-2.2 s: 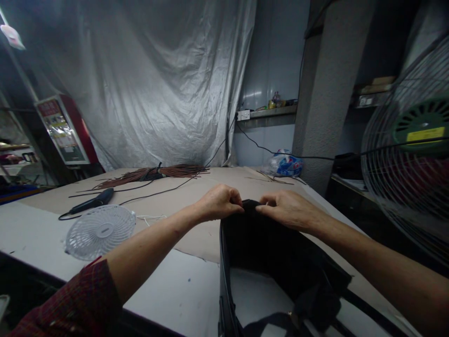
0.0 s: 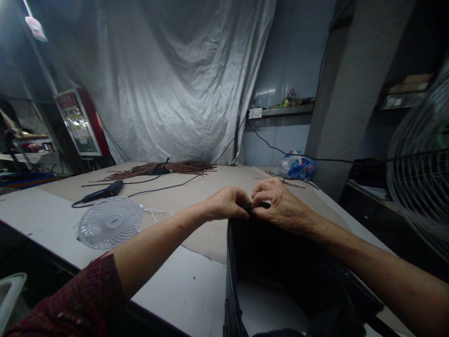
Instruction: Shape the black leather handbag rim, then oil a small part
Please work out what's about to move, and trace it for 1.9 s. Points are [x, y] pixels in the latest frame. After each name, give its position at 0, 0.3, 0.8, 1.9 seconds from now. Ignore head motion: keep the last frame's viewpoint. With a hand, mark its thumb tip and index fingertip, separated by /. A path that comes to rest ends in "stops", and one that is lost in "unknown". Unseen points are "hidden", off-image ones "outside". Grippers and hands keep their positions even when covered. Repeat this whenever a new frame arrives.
left hand: [248, 218]/[250, 211] [255, 214]/[249, 211] [253, 212]/[249, 210] [262, 205]/[256, 207]
right hand: [257, 210]/[255, 214] [258, 207]/[257, 208] [264, 210]/[262, 205] [269, 204]/[265, 210]

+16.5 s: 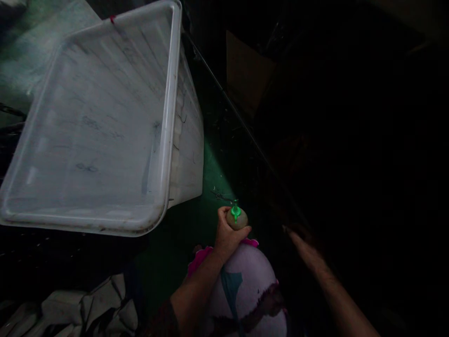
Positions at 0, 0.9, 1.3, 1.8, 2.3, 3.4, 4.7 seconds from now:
oil bottle with green nozzle: [236, 218] [241, 229] [243, 237] [252, 232] [256, 235] [248, 232] [261, 258]
small pinkish-brown part: hidden [283, 222] [289, 214] [277, 198] [277, 199] [269, 204] [285, 211]
left hand: [249, 227]/[231, 210] [257, 246]/[239, 217] [261, 256]/[244, 224] [266, 248]/[252, 222] [267, 248]/[253, 223] [249, 238]/[243, 220] [270, 275]/[260, 243]
right hand: [285, 228]/[284, 227] [288, 247]/[286, 258] [305, 256]/[303, 262] [284, 221]/[282, 224] [296, 223]/[291, 224] [284, 221]/[289, 217] [303, 224]/[301, 216]

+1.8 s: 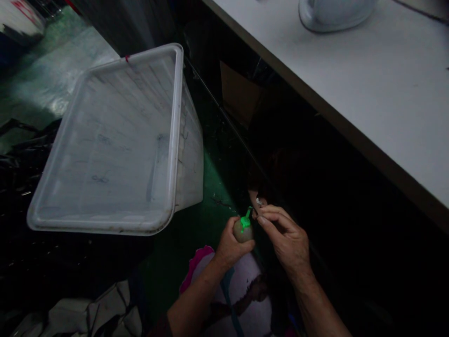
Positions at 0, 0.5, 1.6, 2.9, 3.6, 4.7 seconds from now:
oil bottle with green nozzle: [243, 230] [246, 232] [241, 231] [249, 249] [249, 261] [250, 239]
small pinkish-brown part: [256, 202] [256, 203] [253, 207] [263, 211] [267, 215] [260, 212]
left hand: [254, 242]/[243, 222] [254, 243]/[244, 223] [241, 236]/[236, 222] [254, 260]/[249, 239] [246, 263]/[258, 254] [253, 242]/[244, 228]
right hand: [261, 219]/[260, 220] [268, 219]/[267, 221] [261, 219]/[267, 216] [274, 220]/[276, 215] [280, 229]/[279, 224] [272, 221]/[277, 218]

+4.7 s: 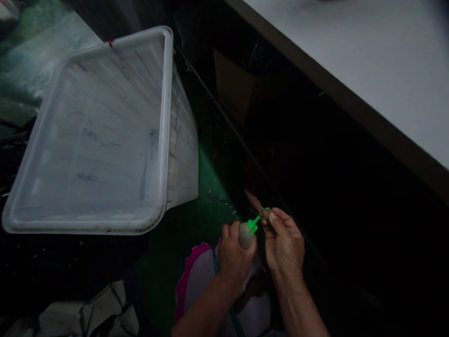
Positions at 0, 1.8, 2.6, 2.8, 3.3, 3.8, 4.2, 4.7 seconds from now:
oil bottle with green nozzle: [247, 234] [248, 235] [244, 225] [248, 232] [250, 236] [251, 237] stops
small pinkish-brown part: [257, 205] hidden [266, 216] [266, 203] [258, 201] [260, 204] [263, 206] [272, 208]
left hand: [250, 237]/[240, 223] [253, 240]/[245, 225] [254, 229]/[245, 222] [258, 238]/[250, 227] [260, 243]/[251, 231] [260, 245]/[251, 229] [256, 246]/[249, 229] [254, 248]/[248, 230]

